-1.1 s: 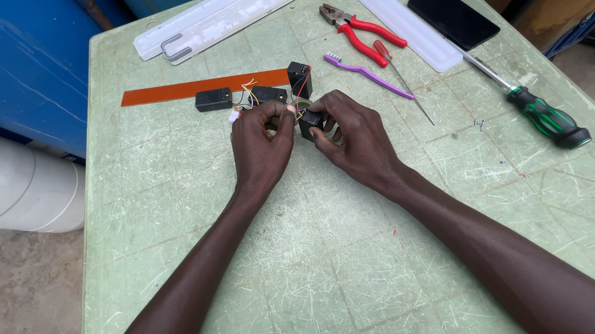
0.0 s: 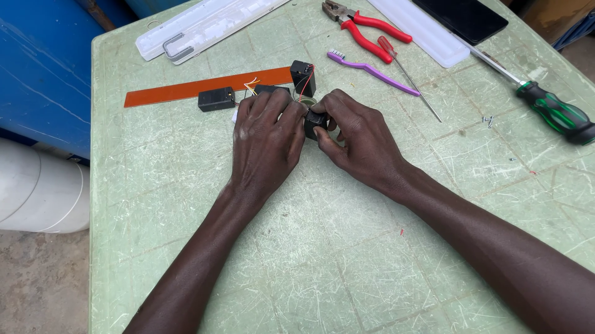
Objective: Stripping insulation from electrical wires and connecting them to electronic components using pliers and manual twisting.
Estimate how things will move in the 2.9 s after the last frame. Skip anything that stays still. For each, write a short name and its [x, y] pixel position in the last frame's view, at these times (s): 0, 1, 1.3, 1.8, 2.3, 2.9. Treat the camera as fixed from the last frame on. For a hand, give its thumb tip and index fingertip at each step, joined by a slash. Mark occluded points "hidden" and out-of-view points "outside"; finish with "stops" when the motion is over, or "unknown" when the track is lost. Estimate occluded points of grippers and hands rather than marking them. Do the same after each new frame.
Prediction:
left hand: [300, 117]/[305, 114] [293, 123]/[288, 126] [288, 122]/[289, 122] [290, 118]/[291, 122] [287, 123]/[296, 121] [295, 115]/[298, 115]
right hand: [315, 130]/[314, 114] [307, 138]/[308, 118] [302, 142]/[312, 118] [303, 141]/[308, 112] [305, 136]/[310, 104] [306, 136]/[309, 105]

